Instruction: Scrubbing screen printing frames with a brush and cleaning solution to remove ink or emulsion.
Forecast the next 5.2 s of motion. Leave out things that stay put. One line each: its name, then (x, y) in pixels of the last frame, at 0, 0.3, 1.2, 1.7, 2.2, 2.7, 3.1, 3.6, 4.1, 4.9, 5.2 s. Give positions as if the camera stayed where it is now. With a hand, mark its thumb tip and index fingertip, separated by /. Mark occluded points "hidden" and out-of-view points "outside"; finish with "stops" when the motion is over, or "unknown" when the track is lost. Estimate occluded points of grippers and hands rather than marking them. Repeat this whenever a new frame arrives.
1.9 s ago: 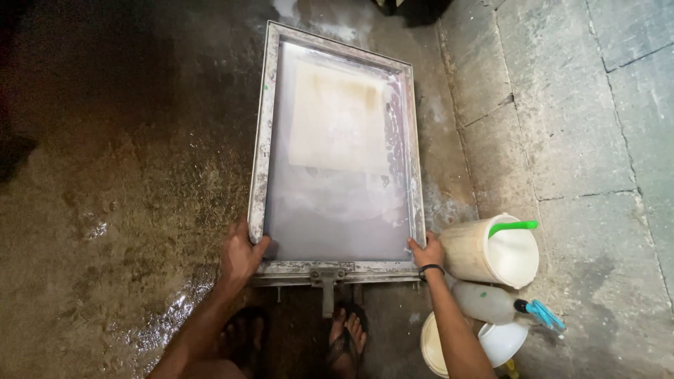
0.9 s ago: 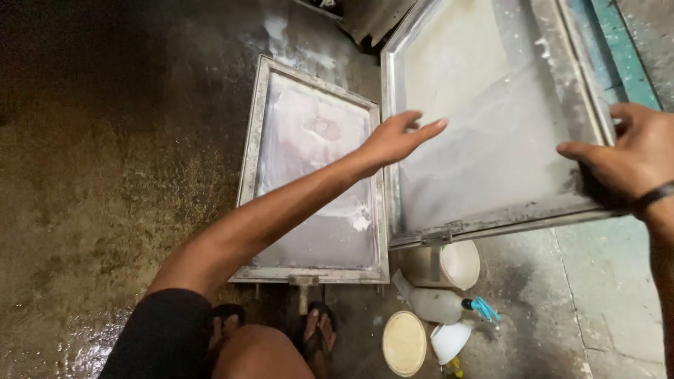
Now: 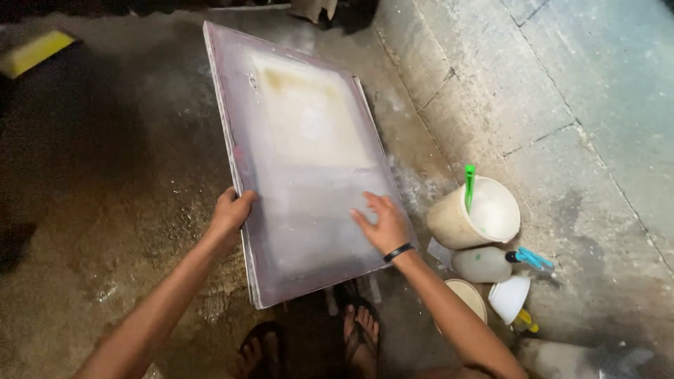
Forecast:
screen printing frame with purple border and cream patch: (311, 168) (308, 165) (320, 173) (315, 175) (318, 180) (316, 180) (309, 167) (309, 168) (311, 172) (307, 172) (306, 173)
green long-handled scrub brush: (470, 189) (470, 189) (470, 189) (470, 189) (470, 189) (470, 189) (470, 189) (480, 203) (495, 212) (543, 222) (381, 171)
left hand: (264, 190)/(249, 193) (249, 191)/(233, 199) (255, 191)/(235, 188) (252, 191)/(232, 188) (250, 201)/(229, 196) (250, 202)/(232, 198) (251, 217)/(229, 217) (252, 239)/(234, 238) (247, 242)/(240, 245) (215, 253)/(194, 254) (242, 257)/(222, 252)
right hand: (354, 217)/(369, 197) (401, 212)/(409, 218) (407, 223)/(416, 223) (407, 222)/(413, 222) (413, 231)/(420, 230) (407, 233)/(414, 231) (432, 204)/(447, 190) (495, 193)/(498, 195) (514, 223)/(515, 222) (596, 247)/(581, 251) (424, 192)/(424, 186)

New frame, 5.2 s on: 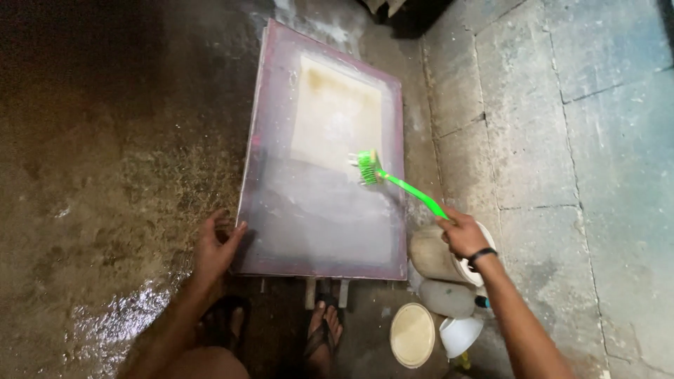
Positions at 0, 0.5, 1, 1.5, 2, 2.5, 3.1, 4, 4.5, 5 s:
green long-handled scrub brush: (400, 184) (469, 205) (477, 261) (487, 282) (465, 210) (337, 158) (362, 115) (377, 87) (390, 105) (363, 117)
left hand: (244, 223)/(221, 212) (186, 261)/(169, 246) (198, 249)/(183, 234) (193, 254)/(179, 236) (234, 242)/(219, 228) (247, 236)/(233, 229) stops
right hand: (439, 218)/(437, 212) (499, 251)/(505, 232) (496, 273)/(496, 269) (504, 290)/(507, 299) (507, 245)/(495, 237) (364, 190)/(362, 169) (390, 138)/(390, 122) (387, 96)/(388, 92) (401, 119)/(402, 114) (383, 135)/(384, 123)

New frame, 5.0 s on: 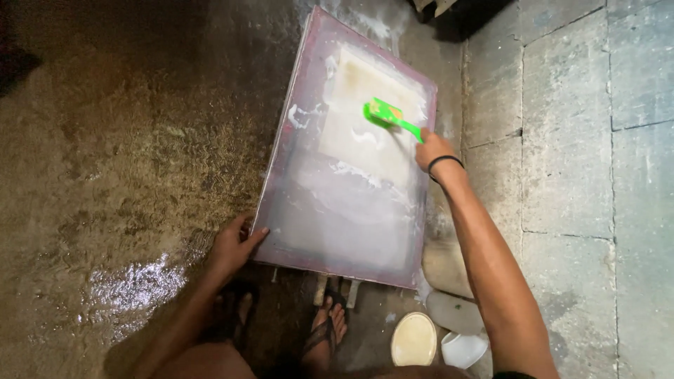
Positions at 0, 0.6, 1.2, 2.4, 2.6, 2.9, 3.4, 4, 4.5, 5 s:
green long-handled scrub brush: (397, 121) (403, 147) (400, 122) (367, 63) (364, 130) (374, 146) (401, 113) (427, 84) (415, 206) (429, 112)
right hand: (416, 143)/(419, 131) (423, 175)/(423, 161) (438, 146)/(432, 133) (382, 88)/(387, 73) (387, 167)/(389, 146) (400, 179)/(398, 158) (421, 146)/(421, 129) (441, 114)/(439, 105) (437, 249)/(440, 223) (442, 140)/(446, 124)

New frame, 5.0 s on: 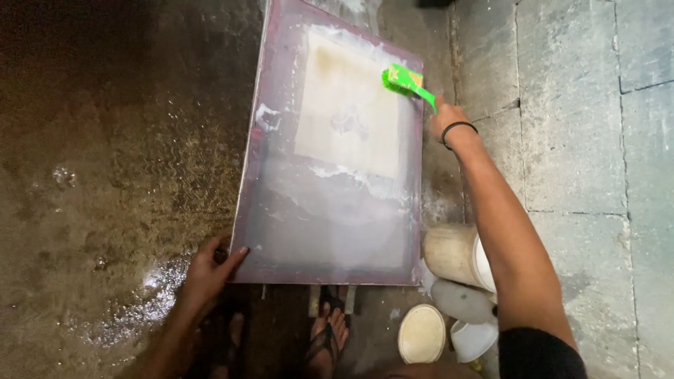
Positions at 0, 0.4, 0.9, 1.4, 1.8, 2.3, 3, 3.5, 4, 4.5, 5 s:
screen printing frame with purple border and cream patch: (337, 149) (335, 147) (334, 153) (331, 166) (327, 164) (333, 160) (335, 148) (342, 147) (342, 150) stops
green long-handled scrub brush: (415, 88) (418, 209) (401, 51) (326, 31) (315, 39) (313, 123) (359, 196) (376, 185) (318, 168) (413, 167) (410, 106)
right hand: (432, 119)/(436, 99) (446, 253)/(444, 227) (417, 77)/(414, 63) (352, 59)/(347, 48) (340, 76)/(340, 52) (352, 161)/(347, 132) (402, 245)/(392, 213) (421, 229)/(407, 198) (365, 220)/(350, 186) (439, 206)/(437, 179) (430, 140)/(430, 121)

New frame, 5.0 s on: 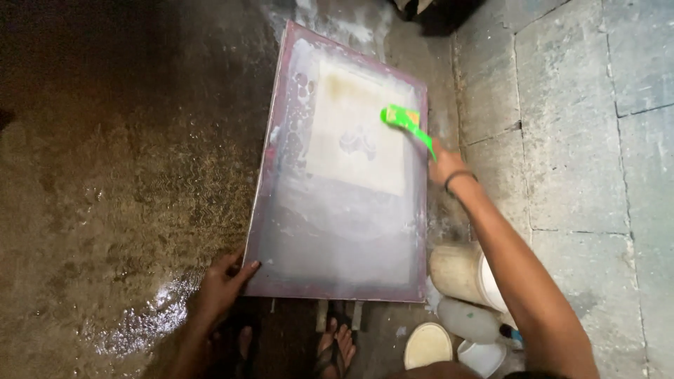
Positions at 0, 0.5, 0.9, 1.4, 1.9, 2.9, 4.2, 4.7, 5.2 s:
green long-handled scrub brush: (413, 128) (405, 149) (372, 115) (358, 104) (330, 184) (341, 72) (329, 157) (341, 157) (421, 204)
right hand: (431, 161)/(432, 143) (427, 185)/(426, 160) (394, 154)/(395, 129) (381, 142)/(382, 118) (374, 230)/(366, 199) (367, 109)/(361, 82) (373, 203)/(362, 171) (374, 204)/(368, 175) (453, 246)/(447, 221)

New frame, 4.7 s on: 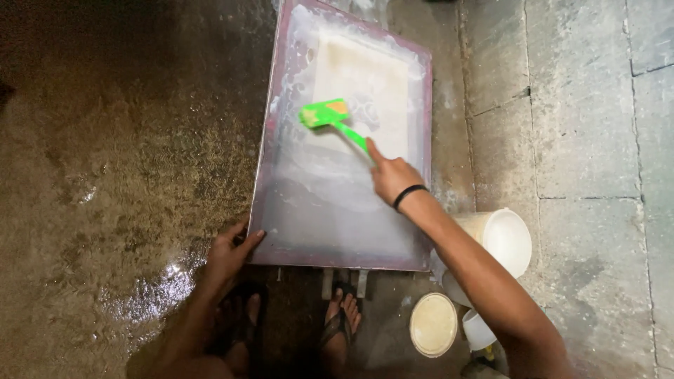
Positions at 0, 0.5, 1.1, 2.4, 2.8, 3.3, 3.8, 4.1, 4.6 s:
green long-handled scrub brush: (341, 126) (424, 174) (422, 95) (509, 275) stops
left hand: (264, 238)/(254, 223) (259, 239)/(248, 221) (261, 232)/(249, 215) (56, 299)/(48, 282) unknown
right hand: (376, 173)/(370, 145) (457, 213)/(451, 189) (442, 135)/(440, 112) (476, 361)/(483, 359) outside unknown

